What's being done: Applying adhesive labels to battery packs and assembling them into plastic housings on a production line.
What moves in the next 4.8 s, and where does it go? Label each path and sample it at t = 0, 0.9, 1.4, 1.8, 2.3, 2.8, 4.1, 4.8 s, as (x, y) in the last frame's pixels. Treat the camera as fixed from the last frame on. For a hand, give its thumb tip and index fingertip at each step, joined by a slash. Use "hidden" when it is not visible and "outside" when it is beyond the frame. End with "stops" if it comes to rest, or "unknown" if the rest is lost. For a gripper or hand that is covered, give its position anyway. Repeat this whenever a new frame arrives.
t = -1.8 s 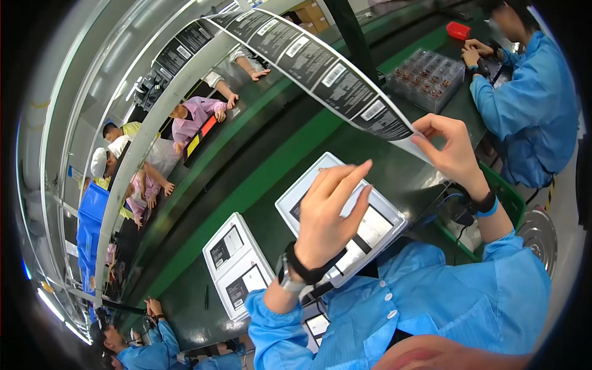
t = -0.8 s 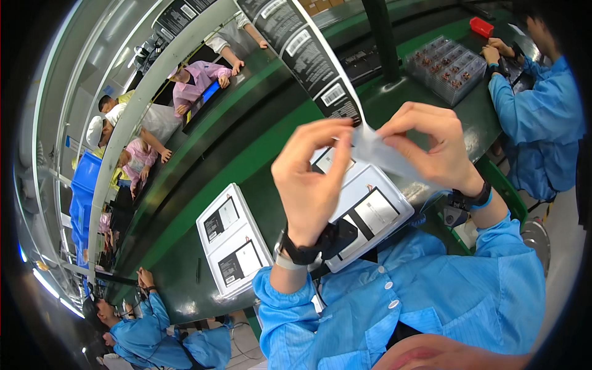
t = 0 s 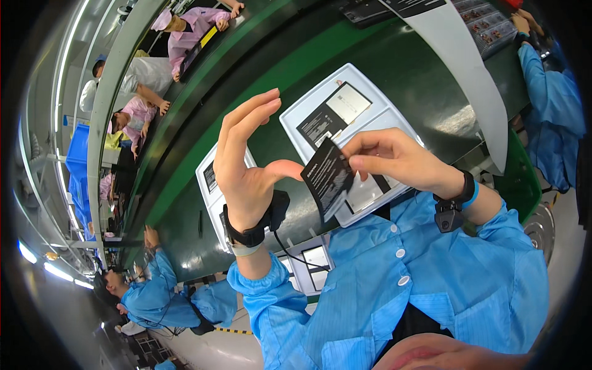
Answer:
black barcode label: (327, 178) (369, 176) (362, 184) stops
left hand: (313, 176)/(271, 101) (361, 223)/(352, 201) (364, 226)/(351, 204) (365, 227)/(352, 205) (364, 227)/(351, 205) (364, 228)/(352, 204) (362, 225)/(359, 209) (363, 226)/(360, 210)
right hand: (353, 164)/(340, 164) (388, 168)/(392, 167) (382, 175)/(386, 177) (383, 176)/(386, 177) (383, 175)/(387, 178) (382, 176)/(386, 178) (366, 218)/(351, 193) (384, 203)/(370, 152)

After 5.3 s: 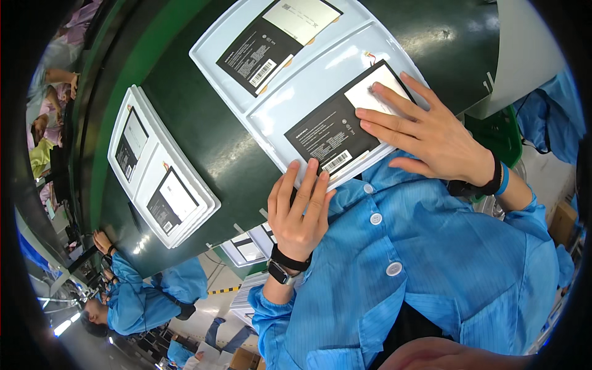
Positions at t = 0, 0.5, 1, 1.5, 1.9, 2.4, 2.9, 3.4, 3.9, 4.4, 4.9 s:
flat silver and black battery pack: (278, 43) (278, 43) (278, 43) (287, 29) (269, 14) outside (293, 7) outside outside outside (187, 12)
tan adhesive backing strips: hidden hidden hidden hidden outside outside outside outside outside outside (472, 51)
left hand: (325, 190)/(324, 173) (320, 187)/(323, 170) (319, 182)/(317, 168) (302, 57)/(255, 12) (285, 11)/(245, 3) outside (333, 6)/outside outside outside outside (121, 24)/outside
right hand: (395, 171)/(368, 123) (398, 157)/(375, 136) (398, 108)/(386, 80) outside outside outside outside outside outside outside (505, 83)/(501, 79)

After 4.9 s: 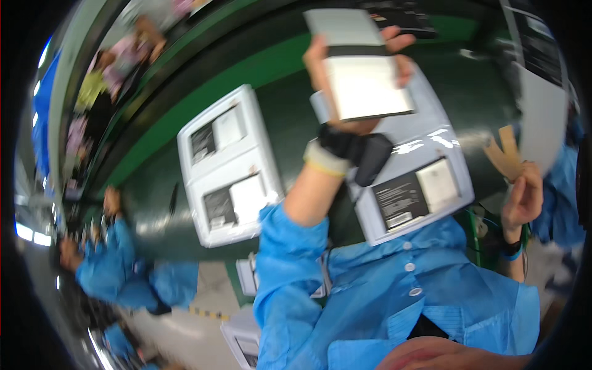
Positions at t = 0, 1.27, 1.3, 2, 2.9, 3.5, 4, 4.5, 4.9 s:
flat silver and black battery pack: (359, 65) (397, 81) (376, 75) outside (381, 3) (365, 16) (358, 24) (355, 23) (353, 23)
black plastic device housing: (402, 18) (402, 18) (402, 18) (376, 28) (364, 34) (364, 34) (354, 35) (352, 35) (348, 37)
left hand: (312, 34)/(393, 29) (377, 116)/(378, 40) (362, 107)/(363, 32) (374, 25)/(361, 24) (371, 17)/(363, 17) (349, 14)/(351, 15) (327, 54)/(321, 8) (324, 56)/(317, 10) (321, 57)/(313, 15)
right hand: (520, 177)/(519, 174) (424, 69)/(415, 54) (401, 55)/(394, 40) outside outside (393, 9)/(391, 6) (388, 13)/(386, 10) (383, 12)/(382, 10) (379, 16)/(382, 11)

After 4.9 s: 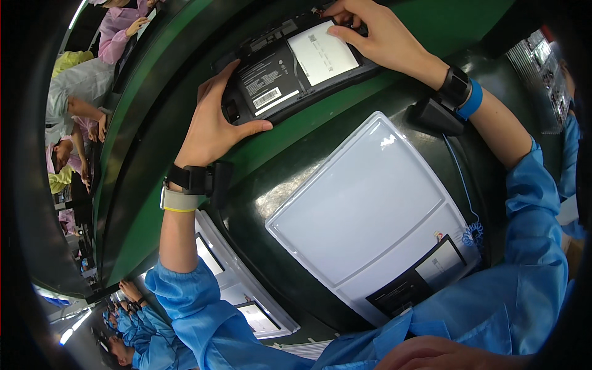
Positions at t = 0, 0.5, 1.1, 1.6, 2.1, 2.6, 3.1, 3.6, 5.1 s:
black barcode label: (399, 294) (399, 294) (399, 294) (399, 294) (399, 294) (399, 294) (399, 294) (399, 294) (386, 264)
flat silver and black battery pack: (298, 69) (287, 78) (287, 78) (279, 79) (275, 78) (265, 77) (255, 91) (240, 109) (240, 109)
flat silver and black battery pack: (418, 278) (418, 278) (418, 278) (418, 278) (418, 278) (418, 278) (418, 278) (418, 278) (396, 240)
white two-compartment plastic tray: (373, 220) (373, 220) (373, 220) (373, 220) (373, 220) (373, 220) (373, 220) (373, 220) (338, 193)
black plastic device housing: (296, 69) (293, 71) (286, 76) (274, 69) (267, 67) (262, 67) (248, 84) (243, 108) (243, 108)
left hand: (268, 127)/(234, 61) (263, 130)/(233, 68) (254, 136)/(230, 74) (293, 105)/(256, 63) (284, 102)/(246, 66) (263, 104)/(222, 77) (241, 124)/(211, 99) (407, 307)/(393, 292) (415, 270)/(366, 253)
right hand: (335, 28)/(337, 16) (352, 91)/(323, 19) (337, 81)/(315, 27) (306, 103)/(285, 55) (292, 100)/(276, 56) (302, 98)/(277, 74) (402, 161)/(381, 117) (498, 305)/(491, 296) (445, 203)/(443, 188)

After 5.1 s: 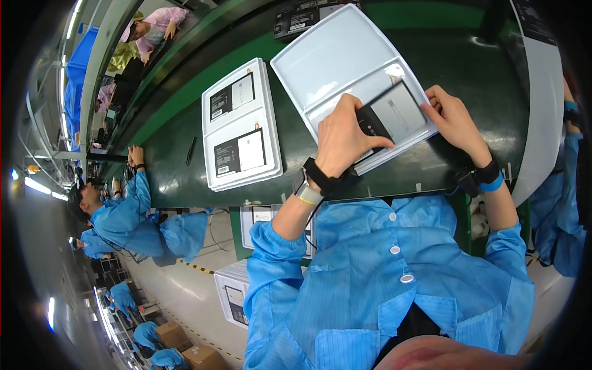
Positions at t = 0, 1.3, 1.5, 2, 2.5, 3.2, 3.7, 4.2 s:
flat silver and black battery pack: (381, 120) hidden hidden (315, 87) stops
white two-compartment plastic tray: (352, 88) (200, 232) (160, 280) (325, 282) (335, 245) hidden hidden hidden
left hand: (391, 149)/(356, 109) (234, 306)/(227, 271) (228, 338)/(215, 325) (334, 318)/(329, 315) (339, 263)/(339, 262) (358, 260)/(355, 261) (364, 271)/(363, 269) (367, 292)/(367, 288)
right hand: (423, 105)/(424, 98) (319, 220)/(309, 200) (307, 250)/(289, 233) (330, 230)/(320, 227) (329, 219)/(321, 216) (427, 172)/(408, 169) (415, 167)/(399, 171) (417, 166)/(399, 173)

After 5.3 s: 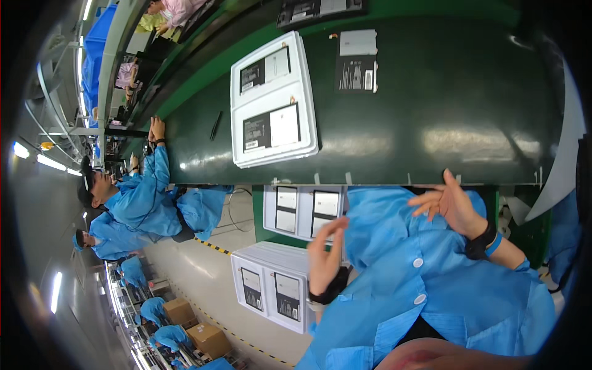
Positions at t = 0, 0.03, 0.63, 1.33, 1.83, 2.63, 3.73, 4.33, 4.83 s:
flat silver and black battery pack: (357, 61) (357, 61) (357, 61) (372, 48) (356, 68) stops
white plastic tray with two unlabelled batteries: (304, 212) (304, 212) (304, 212) (304, 212) (304, 212) (304, 212) (297, 216) (302, 223) (313, 243)
left hand: (339, 230)/(343, 220) (333, 221)/(339, 211) (344, 50)/(313, 39) (383, 71)/(356, 45) (327, 105)/(314, 82) (232, 195)/(240, 200) (252, 200)/(251, 201) (256, 208)/(255, 212) (243, 238)/(241, 241)
right hand: (448, 166)/(414, 185) (446, 166)/(412, 189) (445, 199)/(427, 199) (431, 151)/(416, 153) (364, 217)/(355, 215) (333, 201)/(333, 200) (323, 188)/(319, 190) (339, 189)/(331, 192) (355, 234)/(340, 228)

